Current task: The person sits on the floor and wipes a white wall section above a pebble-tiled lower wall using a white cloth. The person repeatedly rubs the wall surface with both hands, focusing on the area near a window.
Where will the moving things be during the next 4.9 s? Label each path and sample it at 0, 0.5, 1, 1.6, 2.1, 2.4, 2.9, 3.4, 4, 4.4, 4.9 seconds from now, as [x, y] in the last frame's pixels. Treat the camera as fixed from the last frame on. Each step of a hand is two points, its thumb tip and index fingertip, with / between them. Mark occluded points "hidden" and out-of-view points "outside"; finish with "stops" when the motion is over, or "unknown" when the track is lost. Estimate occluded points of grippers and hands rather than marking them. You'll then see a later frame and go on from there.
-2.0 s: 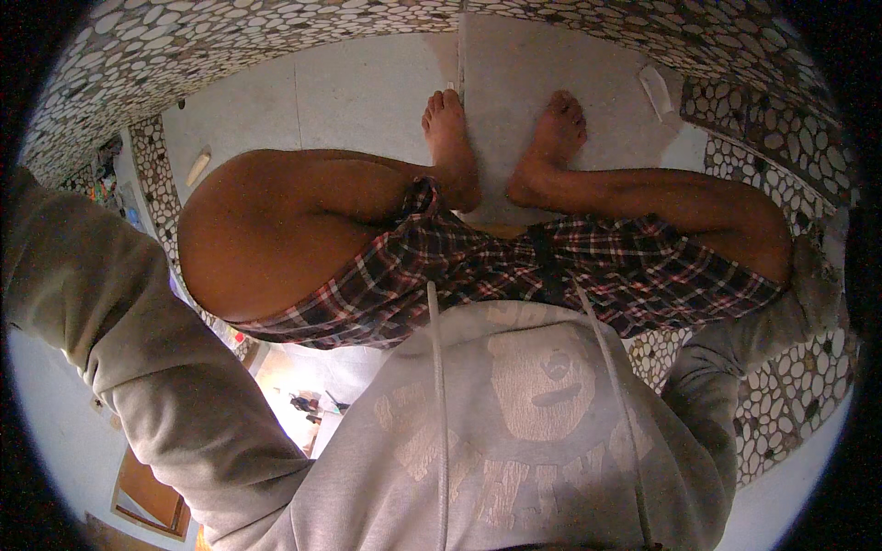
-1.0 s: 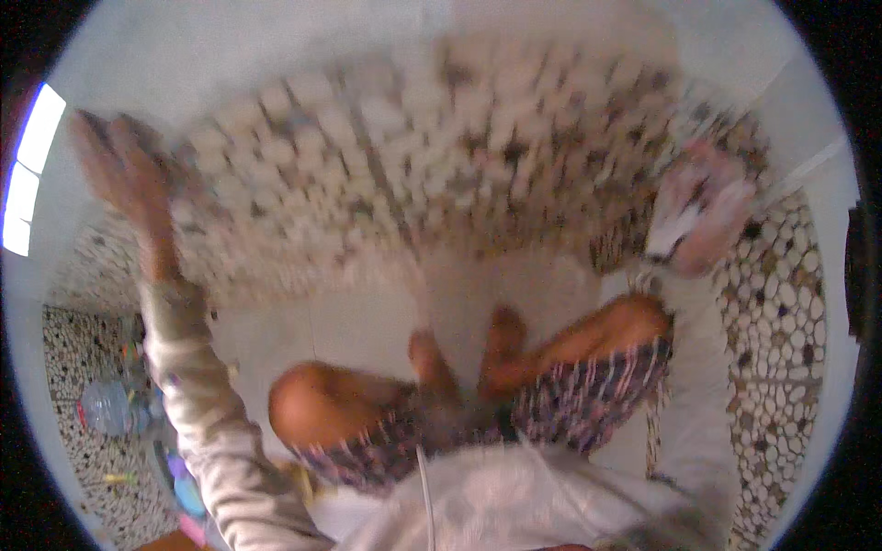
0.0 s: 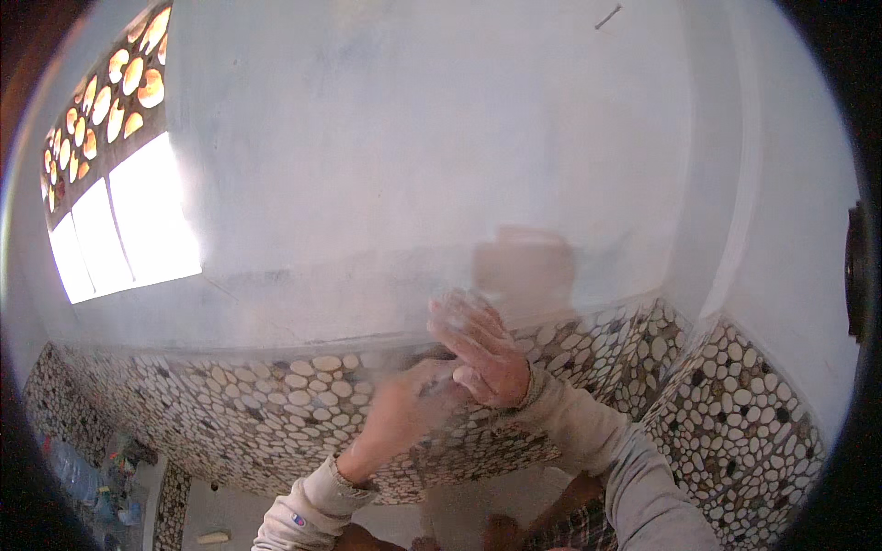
white cloth-like sanding sheet: [455, 324] [449, 333] [561, 171] [585, 136] [483, 211] [500, 173] [524, 116] [429, 200] [525, 229] [597, 166] [616, 181]
left hand: [455, 388]/[450, 375] [394, 372]/[396, 349] [359, 370]/[356, 347] [363, 361]/[356, 346] [351, 366]/[342, 352] [366, 360]/[358, 349] [356, 361]/[355, 350] [345, 362]/[346, 353] [335, 365]/[336, 351] [401, 342]/[399, 312] [481, 291]/[484, 245]
right hand: [442, 382]/[428, 327] [467, 336]/[443, 304] [557, 182]/[548, 140] [544, 162]/[540, 120] [515, 212]/[492, 181] [564, 118]/[572, 90] [491, 157]/[488, 124] [461, 191]/[448, 162] [523, 258]/[493, 232] [574, 206]/[559, 174] [610, 152]/[614, 125]

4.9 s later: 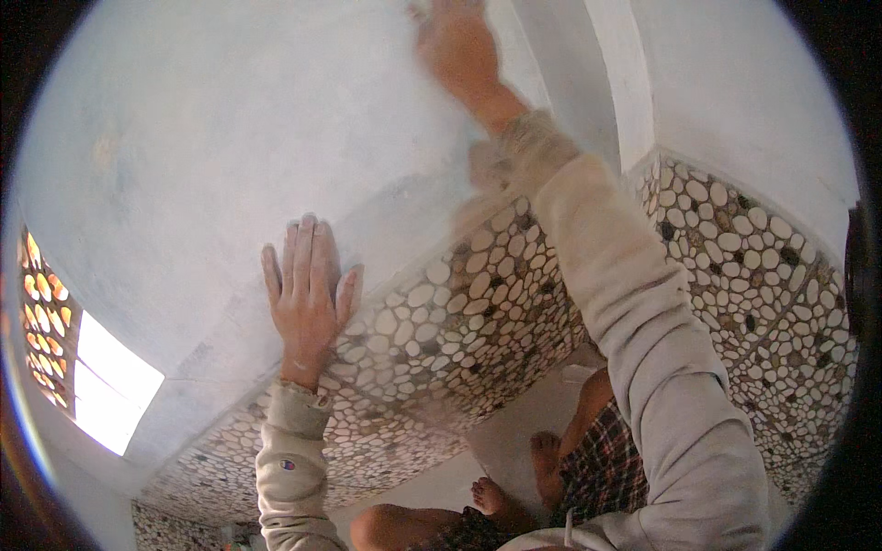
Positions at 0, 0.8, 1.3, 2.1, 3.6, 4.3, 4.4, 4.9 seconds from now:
white cloth-like sanding sheet: [426, 73] [479, 75] [426, 191] [481, 98] [471, 72] outside [352, 68] [309, 217]
left hand: [345, 266]/[318, 226] [336, 287]/[311, 250] [335, 291]/[314, 256] [334, 286]/[315, 254] [329, 287]/[309, 255] [334, 288]/[312, 254] [327, 295]/[304, 261] [317, 300]/[290, 266]
right hand: [409, 46]/[395, 17] [447, 114]/[438, 79] [447, 163]/[412, 138] [434, 157]/[416, 123] [435, 113]/[430, 84] [384, 33]/outside [349, 108]/[318, 80] [336, 190]/[297, 176]

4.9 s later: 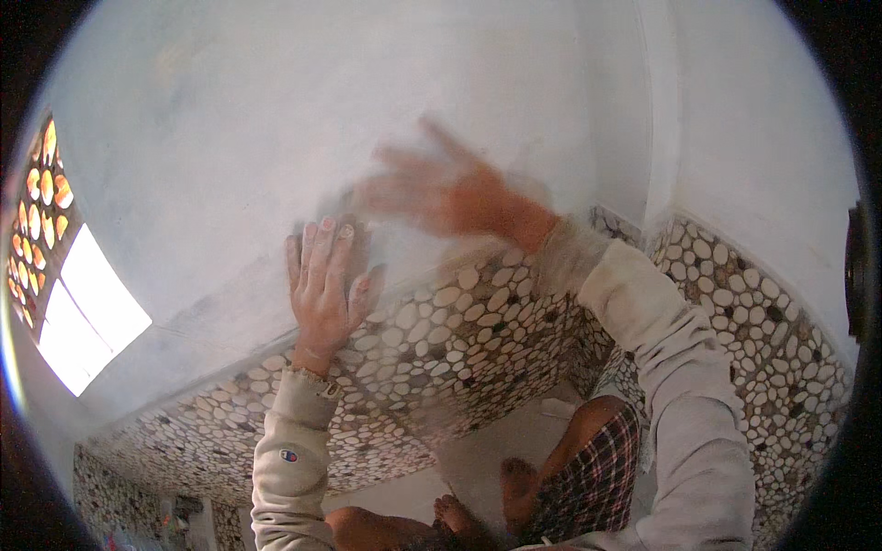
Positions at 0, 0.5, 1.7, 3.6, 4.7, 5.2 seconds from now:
white cloth-like sanding sheet: [379, 186] [407, 29] [234, 217] [283, 231] [241, 209] [149, 203]
left hand: [367, 268]/[349, 227] [381, 268]/[355, 226] [249, 277]/[219, 244] [265, 242]/[268, 208] [226, 233]/[221, 194] [205, 228]/[198, 188]
right hand: [412, 168]/[381, 142] [395, 66]/[373, 32] [256, 231]/[252, 209] outside outside outside

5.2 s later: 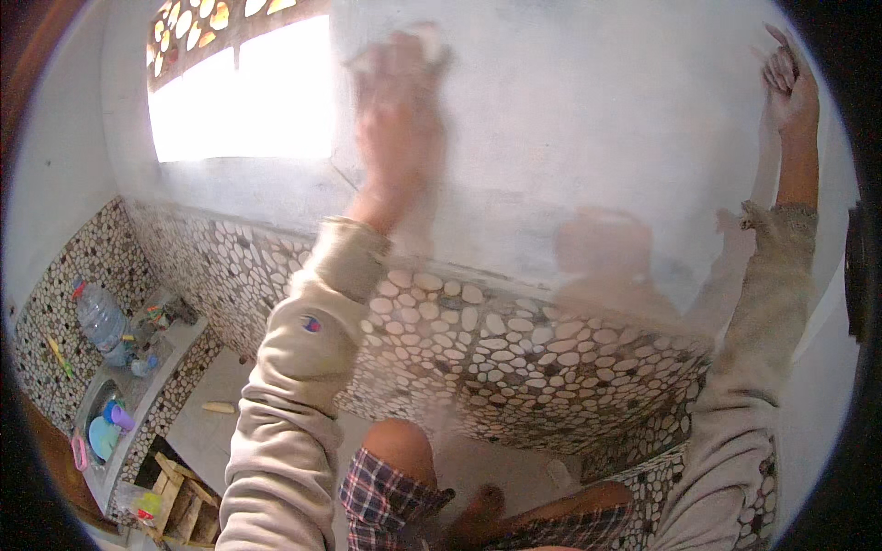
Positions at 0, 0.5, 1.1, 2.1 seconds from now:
white cloth-like sanding sheet: [407, 52] [506, 164] [514, 110] [412, 161]
left hand: [447, 118]/[470, 81] [482, 175]/[518, 152] [516, 136]/[543, 103] [416, 184]/[420, 145]

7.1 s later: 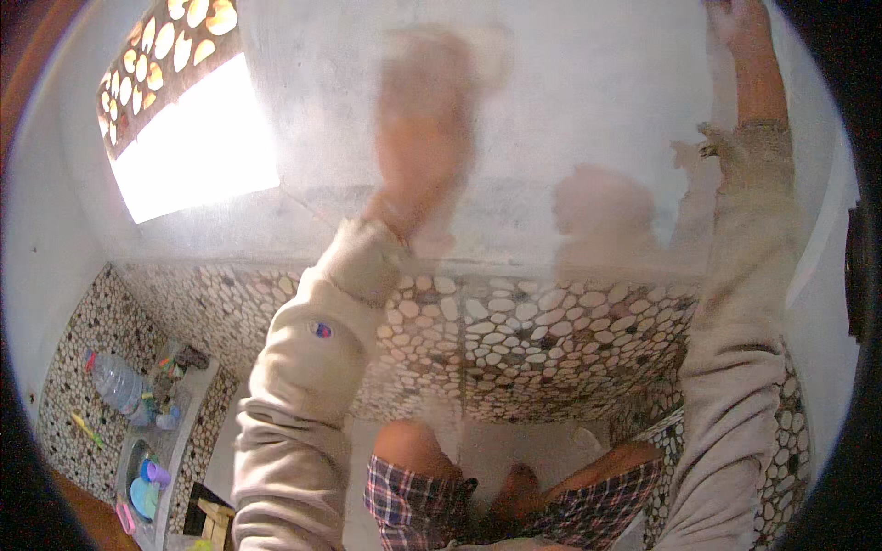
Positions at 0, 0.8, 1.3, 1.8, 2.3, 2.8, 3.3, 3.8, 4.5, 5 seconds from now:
white cloth-like sanding sheet: [455, 58] [487, 131] [258, 179] [395, 213] [362, 173] [374, 189] [378, 197] [365, 196] [337, 189] [359, 186]
left hand: [467, 117]/[495, 84] [436, 152]/[449, 116] [314, 211]/[309, 181] [357, 227]/[363, 197] [345, 213]/[355, 183] [361, 202]/[365, 176] [369, 218]/[372, 190] [336, 213]/[338, 184] [342, 214]/[338, 180] [342, 211]/[348, 182]

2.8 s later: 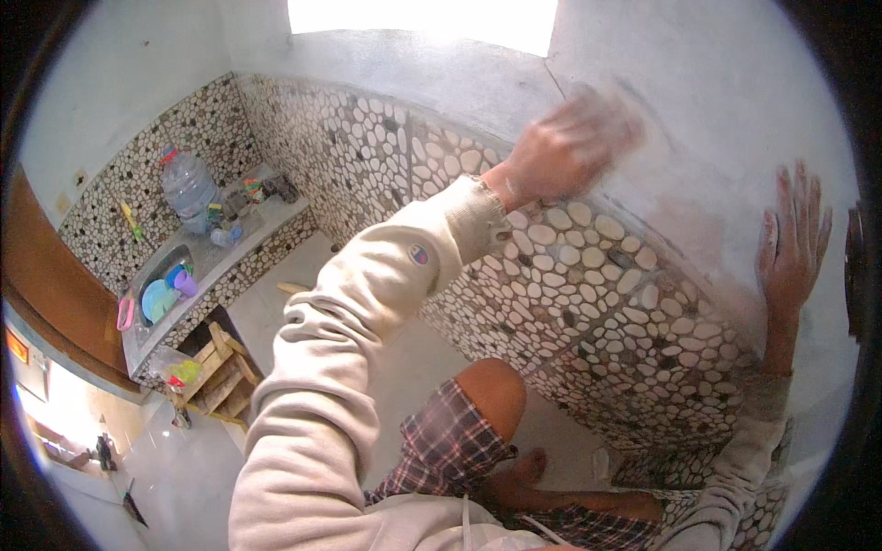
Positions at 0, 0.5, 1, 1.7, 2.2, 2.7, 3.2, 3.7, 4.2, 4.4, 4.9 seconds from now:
white cloth-like sanding sheet: [623, 124] [622, 134] [615, 125] [585, 100] [612, 112] [589, 98] [545, 11] [748, 316] [803, 340] [840, 360] [831, 298]
left hand: [601, 127]/[622, 107] [599, 147]/[621, 124] [574, 121]/[596, 96] [574, 126]/[593, 92] [580, 123]/[605, 101] [543, 107]/[568, 83] [549, 79]/[554, 47] [744, 305]/[744, 313] [700, 287]/[714, 273] [674, 295]/[697, 285] [687, 305]/[711, 275]
right hand: [780, 207]/[786, 167] [776, 214]/[783, 174] [770, 220]/[781, 182] [771, 249]/[779, 222] [770, 272]/[777, 248] [773, 279]/[778, 255] [774, 292]/[781, 267] [740, 347]/[734, 306] [806, 370]/[816, 346] unknown

